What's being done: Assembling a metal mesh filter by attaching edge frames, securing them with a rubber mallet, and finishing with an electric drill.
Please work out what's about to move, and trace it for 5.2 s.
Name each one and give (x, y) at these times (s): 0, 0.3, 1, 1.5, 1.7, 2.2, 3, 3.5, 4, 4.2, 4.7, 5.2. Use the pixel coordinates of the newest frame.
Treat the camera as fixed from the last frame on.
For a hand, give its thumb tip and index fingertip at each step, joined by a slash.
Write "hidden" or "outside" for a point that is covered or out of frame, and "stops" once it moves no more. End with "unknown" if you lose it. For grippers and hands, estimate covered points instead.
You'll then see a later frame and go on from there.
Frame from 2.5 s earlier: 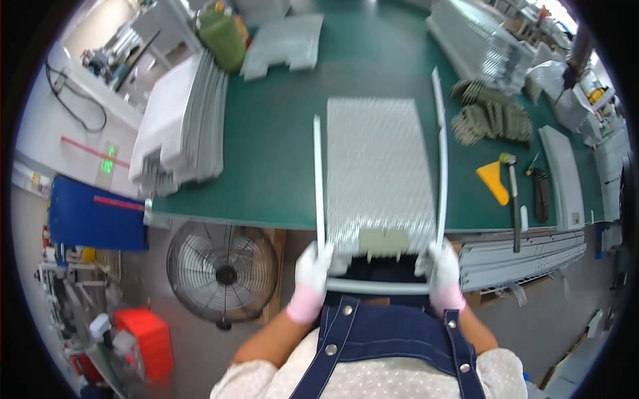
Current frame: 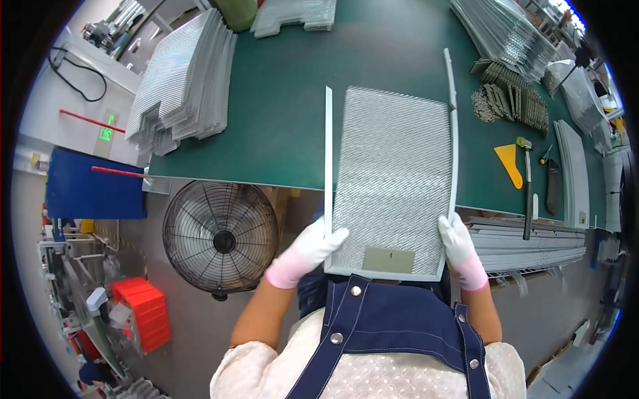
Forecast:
metal mesh filter panel: (391, 182) (387, 189) (393, 201) (392, 185) (420, 165) (419, 247) (409, 249) (413, 258) (411, 256) (394, 258) (387, 257) (405, 239)
metal edge frame strip: (383, 276) (376, 280) (442, 268) (458, 219) (486, 157) (418, 163) (421, 189) (407, 195) (389, 185) (363, 187) (370, 193) (401, 169)
left hand: (347, 231)/(348, 219) (340, 233)/(337, 222) (344, 222)/(346, 216) (337, 182)/(337, 181) (372, 164)/(370, 163) (332, 241)/(341, 233) (399, 194)/(379, 181) (357, 194)/(350, 179) (363, 194)/(354, 184) (341, 202)/(329, 189) (336, 192)/(340, 177) (308, 276)/(315, 260)
right hand: (441, 213)/(435, 211) (438, 214)/(432, 215) (447, 206)/(441, 206) (451, 145)/(444, 149) (474, 128)/(471, 134) (439, 189)/(434, 174) (453, 205)/(439, 191) (449, 215)/(434, 197) (423, 205)/(405, 187) (401, 205)/(386, 182) (404, 207)/(384, 187) (430, 191)/(416, 174)

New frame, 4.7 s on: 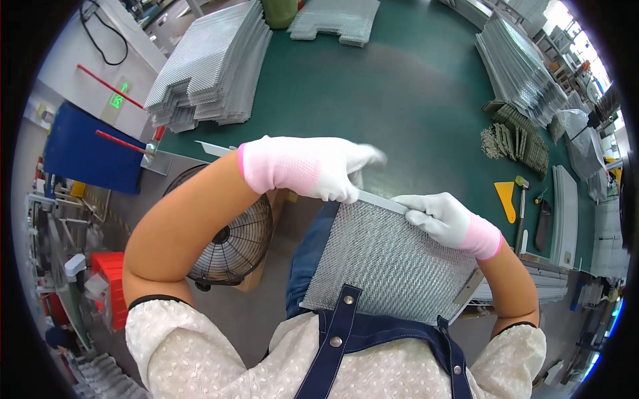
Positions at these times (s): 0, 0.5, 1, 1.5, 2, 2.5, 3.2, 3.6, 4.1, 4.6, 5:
metal mesh filter panel: (387, 264) (403, 252) (426, 180) (349, 253) (365, 250) (364, 252) (358, 253) (359, 253) (363, 254) (359, 238) (520, 139)
metal edge frame strip: (381, 202) (409, 187) (507, 111) (397, 308) (391, 197) (364, 197) (389, 206) (397, 206) (400, 213) (360, 180) (433, 109)
left hand: (354, 195)/(357, 184) (303, 275)/(312, 262) (336, 111)/(356, 95) (433, 190)/(417, 190) (355, 214)/(346, 190) (334, 205)/(328, 198) (358, 211)/(345, 207) (385, 214)/(368, 207) (390, 226)/(382, 217) (331, 204)/(328, 199) (461, 92)/(467, 62)
right hand: (409, 220)/(393, 200) (433, 210)/(422, 193) (501, 151)/(495, 134) (425, 315)/(419, 313) (452, 204)/(442, 200) (406, 207)/(394, 196) (437, 211)/(422, 211) (432, 214)/(417, 204) (439, 230)/(426, 206) (423, 288)/(426, 265) (602, 146)/(596, 136)

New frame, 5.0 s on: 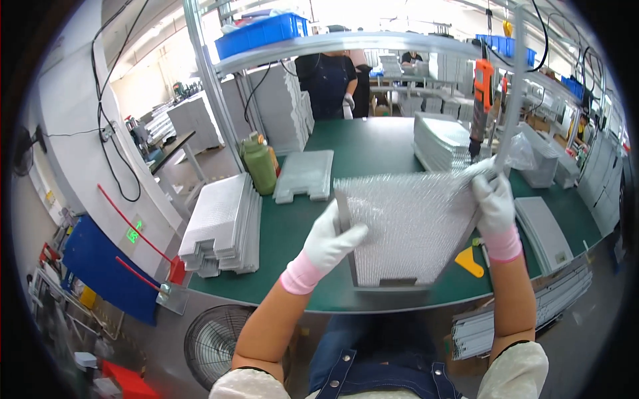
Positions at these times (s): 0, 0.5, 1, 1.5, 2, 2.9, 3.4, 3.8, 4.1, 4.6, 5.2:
metal mesh filter panel: (404, 227) (419, 219) (401, 290) (392, 291) (384, 289) (389, 289) (384, 305) (354, 209) (350, 209) stops
metal edge frame strip: (347, 239) (374, 237) (445, 284) (384, 253) (381, 252) (381, 248) (388, 251) (302, 169) (349, 188) (346, 201) (349, 200)
rubber mallet with yellow-green head: (485, 257) (485, 257) (485, 257) (485, 257) (485, 257) (485, 257) (485, 257) (485, 257) (485, 257) (492, 258) (450, 234)
left hand: (361, 223)/(362, 203) (372, 178)/(372, 178) (353, 247)/(356, 248) (354, 260)/(355, 255) (364, 253)/(342, 238) (371, 253)/(369, 250) (366, 259)/(371, 249) (429, 193)/(429, 184) (410, 231)/(412, 204) (414, 234)/(399, 220) (417, 232)/(402, 215)
right hand: (474, 179)/(468, 177) (471, 179)/(469, 181) (438, 254)/(440, 250) (436, 259)/(418, 247) (406, 261)/(410, 255) (417, 256)/(404, 244) (420, 252)/(403, 243) (459, 214)/(454, 199) (416, 256)/(418, 241) (494, 270)/(498, 263) (480, 247)/(466, 223)

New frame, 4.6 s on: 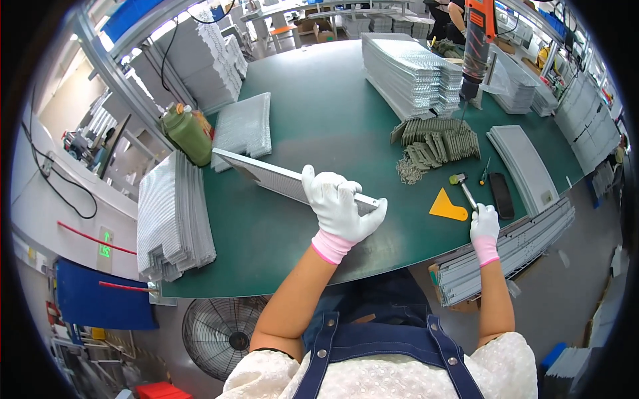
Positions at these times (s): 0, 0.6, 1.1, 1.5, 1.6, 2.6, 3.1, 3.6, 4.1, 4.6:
metal mesh filter panel: (292, 186) (293, 186) (291, 179) (315, 170) (323, 167) (329, 162) stops
metal edge frame strip: (285, 173) (289, 169) (287, 164) (313, 162) (321, 158) (330, 151) (322, 148) (324, 148) (327, 147) (329, 147)
rubber mallet with yellow-green head: (472, 202) (428, 213) (477, 178) (470, 203) stops
orange and black electric drill: (477, 42) (477, 42) (477, 42) (477, 42) (477, 42) (491, 88) (465, 99) (456, 108) (449, 110) (442, 116)
left hand: (379, 198)/(358, 187) (384, 193)/(361, 179) (379, 192)/(358, 180) (390, 223)/(379, 208) (394, 220)/(382, 206) (387, 209)/(393, 177) (388, 200)/(390, 192) (396, 211)/(397, 196) (401, 224)/(410, 201) (407, 213)/(393, 203)
right hand: (475, 215)/(479, 206) (469, 225)/(450, 195) (484, 203)/(479, 176) (489, 77)/(515, 53) (470, 45)/(501, 16) (481, 75)/(473, 77) (527, 39)/(497, 12) (525, 44)/(490, 17) (519, 59)/(491, 33) (493, 47)/(473, 25)

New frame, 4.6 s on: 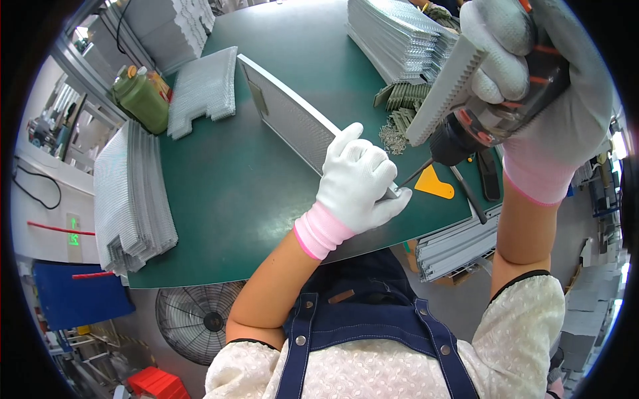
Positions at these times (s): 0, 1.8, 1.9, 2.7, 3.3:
metal mesh filter panel: (305, 130) (311, 220) (311, 206) (389, 254) (387, 252)
metal edge frame strip: (308, 108) (360, 197) (360, 183) (409, 232) (411, 229)
orange and black electric drill: (509, 100) (515, 78) (526, 76) (538, 167) (519, 152)
left hand: (400, 192)/(384, 180) (279, 163)/(263, 147) (277, 158)/(259, 142) (374, 242)/(364, 232) (370, 279)/(383, 222)
right hand: (575, 42)/(544, 3) (496, 62)/(497, 47) (511, 57)/(507, 43) unknown

